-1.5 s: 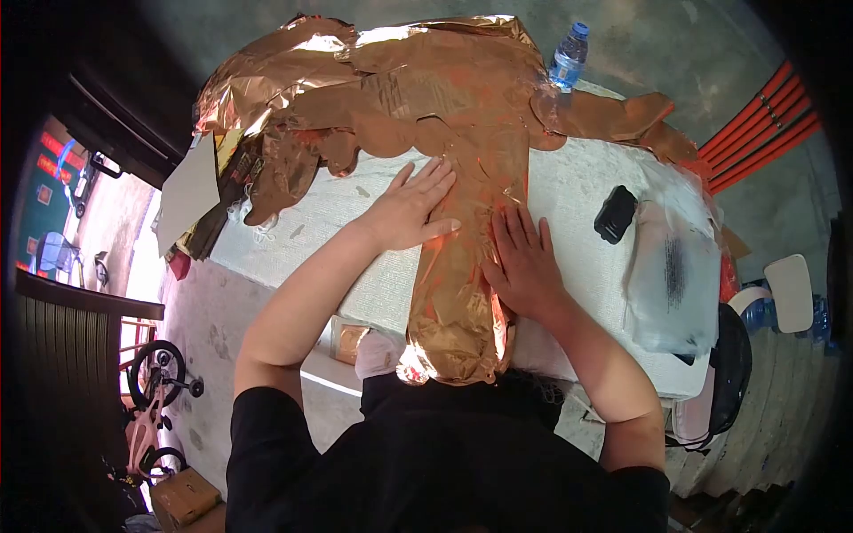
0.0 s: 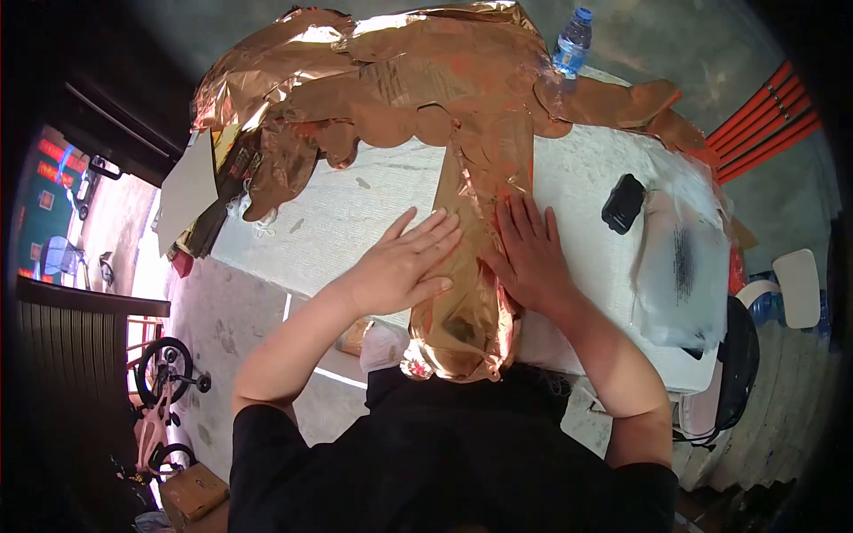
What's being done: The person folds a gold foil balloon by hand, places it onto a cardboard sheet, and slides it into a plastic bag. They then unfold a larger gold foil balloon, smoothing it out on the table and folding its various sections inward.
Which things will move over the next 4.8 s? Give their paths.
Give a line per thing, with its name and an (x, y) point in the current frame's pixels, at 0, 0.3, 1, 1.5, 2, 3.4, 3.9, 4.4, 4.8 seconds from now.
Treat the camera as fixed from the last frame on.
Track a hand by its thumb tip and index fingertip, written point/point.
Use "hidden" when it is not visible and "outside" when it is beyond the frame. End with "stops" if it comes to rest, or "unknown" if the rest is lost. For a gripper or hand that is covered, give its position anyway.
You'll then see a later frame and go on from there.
small gold foil balloon: (476, 253) (474, 254) (472, 252) (474, 256) (469, 257) (473, 267) (470, 264) (481, 188) (478, 188)
left hand: (444, 281)/(455, 227) (453, 257)/(466, 204) (461, 208)/(461, 157) (454, 269)/(464, 213) (380, 333)/(413, 280) (432, 267)/(451, 250) (421, 267)/(439, 251) (456, 207)/(449, 208) (437, 205)/(434, 181)
right hand: (487, 252)/(504, 201) (485, 256)/(505, 203) (487, 254)/(504, 202) (491, 256)/(506, 202) (488, 257)/(504, 202) (505, 282)/(481, 256) (506, 277)/(493, 262) (518, 207)/(520, 215) (513, 209)/(518, 215)

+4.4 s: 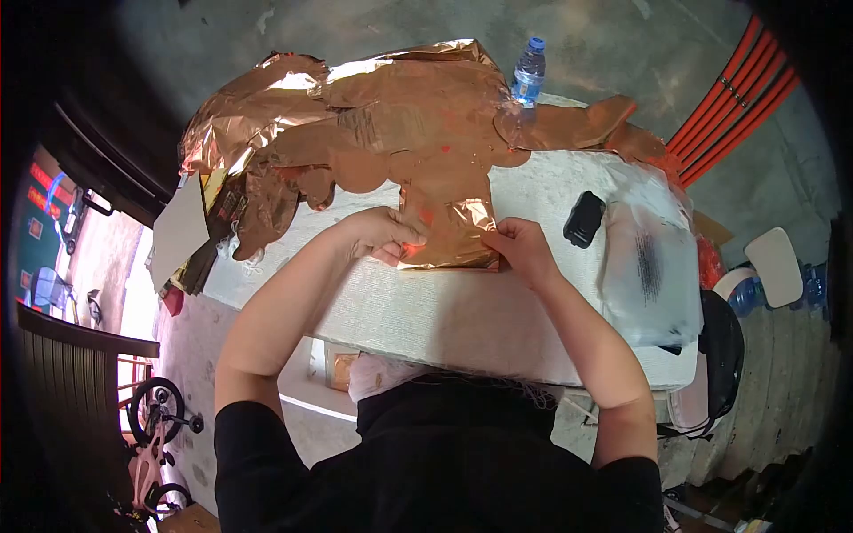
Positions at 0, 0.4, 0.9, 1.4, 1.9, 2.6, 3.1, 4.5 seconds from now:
left hand: (426, 239)/(420, 241) (407, 238)/(404, 217) (427, 293)/(438, 262) (426, 293)/(437, 266) (410, 266)/(417, 245) (395, 240)/(408, 228) (408, 248)/(404, 201) (396, 237)/(404, 225)
right hand: (483, 234)/(486, 241) (478, 236)/(484, 241) (480, 246)/(486, 242) (461, 262)/(459, 225) (456, 269)/(461, 223) stops

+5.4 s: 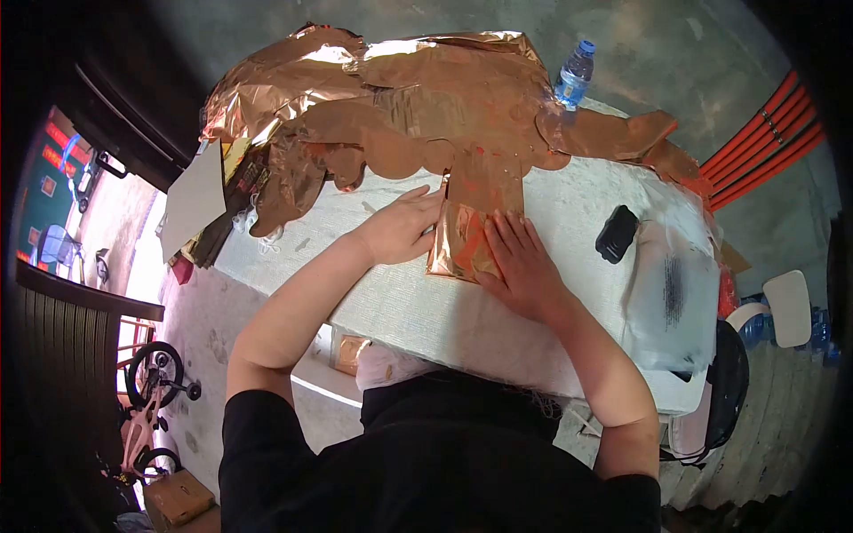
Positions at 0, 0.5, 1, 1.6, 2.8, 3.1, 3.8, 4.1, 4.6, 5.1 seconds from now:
small gold foil balloon: (473, 221) (474, 220) (476, 220) (477, 217) (479, 216) (480, 221) (476, 229) (476, 256) (474, 288) (479, 307)
left hand: (434, 233)/(455, 212) (445, 228)/(445, 191) (437, 232)/(442, 183) (435, 227)/(442, 182) (440, 226)/(444, 185) (438, 225)/(444, 183) (434, 208)/(419, 165) (443, 227)/(439, 218) (441, 252)/(438, 252) (439, 292)/(459, 269)
right hand: (480, 273)/(491, 222) (479, 273)/(492, 224) (481, 274)/(494, 220) (450, 285)/(434, 256) (475, 264)/(478, 232) (496, 230)/(499, 209) (504, 213)/(506, 215) (504, 236)/(499, 227) (504, 258)/(504, 249) (514, 285)/(518, 283)

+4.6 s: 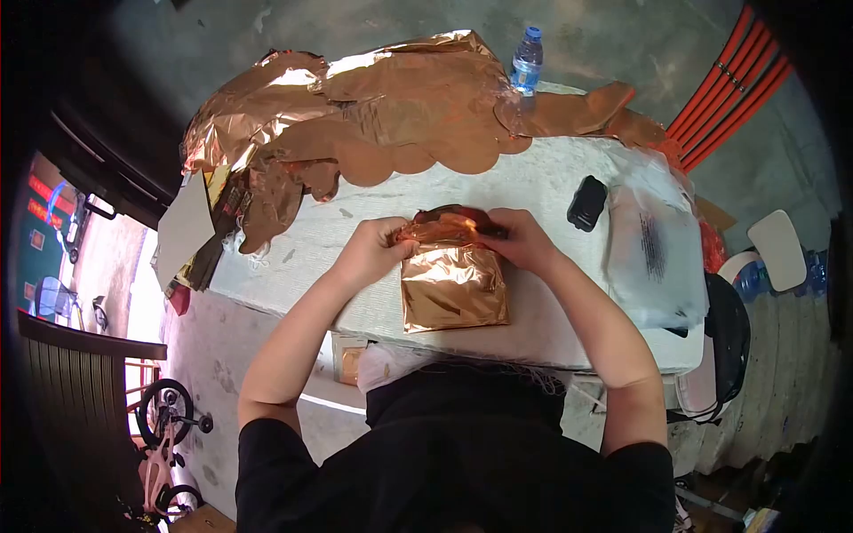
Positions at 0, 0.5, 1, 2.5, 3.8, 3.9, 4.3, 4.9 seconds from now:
left hand: (417, 244)/(414, 244) (419, 280)/(434, 255) (425, 311)/(438, 280) (427, 330)/(436, 292) (411, 338)/(436, 266) (411, 328)/(433, 269) (409, 306)/(436, 280) (415, 312)/(437, 283)
right hand: (478, 241)/(476, 233) (491, 265)/(494, 262) (518, 254)/(506, 241) (453, 296)/(453, 245) (461, 294)/(464, 238) stops

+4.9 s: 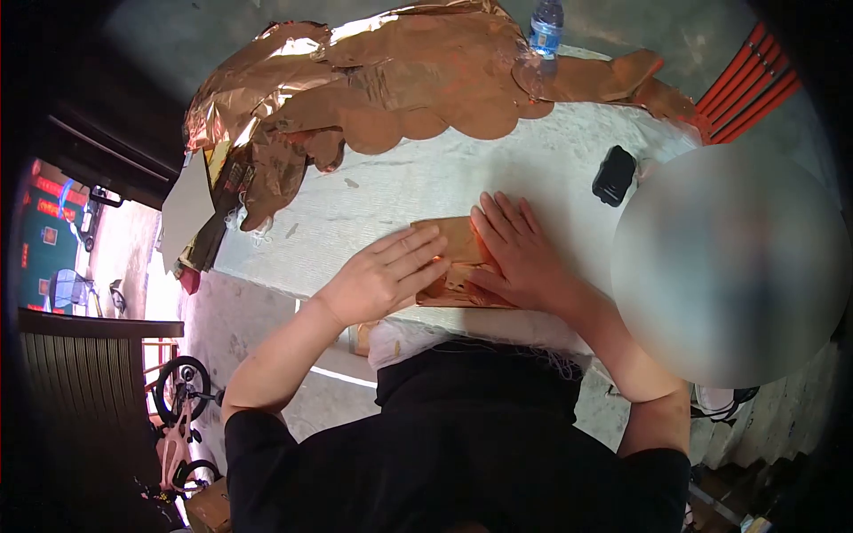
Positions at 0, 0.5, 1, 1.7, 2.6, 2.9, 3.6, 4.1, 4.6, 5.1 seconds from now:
small gold foil balloon: (461, 263) (467, 250) (475, 197) (489, 199) (527, 160) (529, 163) (521, 166) (522, 169) (454, 219) (474, 243)
cardboard sheet: (188, 205) (188, 205) (188, 205) (188, 205) (308, 202) (411, 231) (463, 243) stops
small white ribbon coil: hidden hidden hidden hidden hidden hidden (253, 209) (431, 230) hidden hidden
left hand: (423, 290)/(447, 260) (422, 257)/(436, 235) (453, 225)/(461, 233) (298, 202)/(291, 186) (323, 267)/(335, 234) (444, 306)/(438, 276) (250, 216)/(252, 216) (418, 254)/(422, 233) (412, 276)/(393, 227) (451, 274)/(462, 228)

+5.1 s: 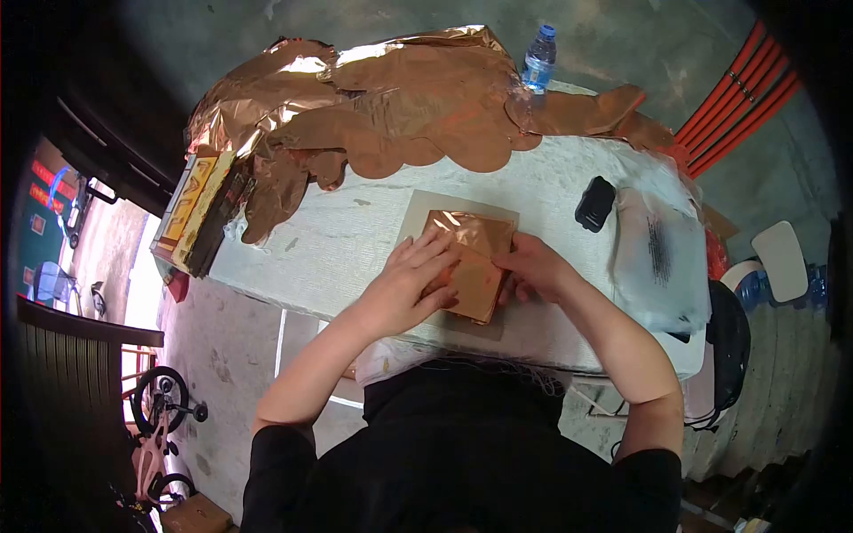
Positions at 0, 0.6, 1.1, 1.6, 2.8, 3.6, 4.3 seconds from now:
small gold foil balloon: (467, 264) (465, 263) (462, 267) (487, 272) (483, 240) (481, 244) (485, 269)
clear plastic bag: hidden hidden hidden hidden (670, 261) (667, 262) (600, 213)
left hand: (445, 292)/(458, 249) (458, 298)/(469, 253) (438, 306)/(443, 248) (477, 311)/(474, 255) (637, 283)/(652, 264) (631, 285)/(629, 279) (525, 182)/(539, 174)
right hand: (490, 254)/(486, 251) (463, 305)/(480, 230) (478, 323)/(490, 230) (502, 269)/(510, 229) (495, 284)/(504, 243) (492, 273)/(502, 237) (486, 299)/(502, 242)

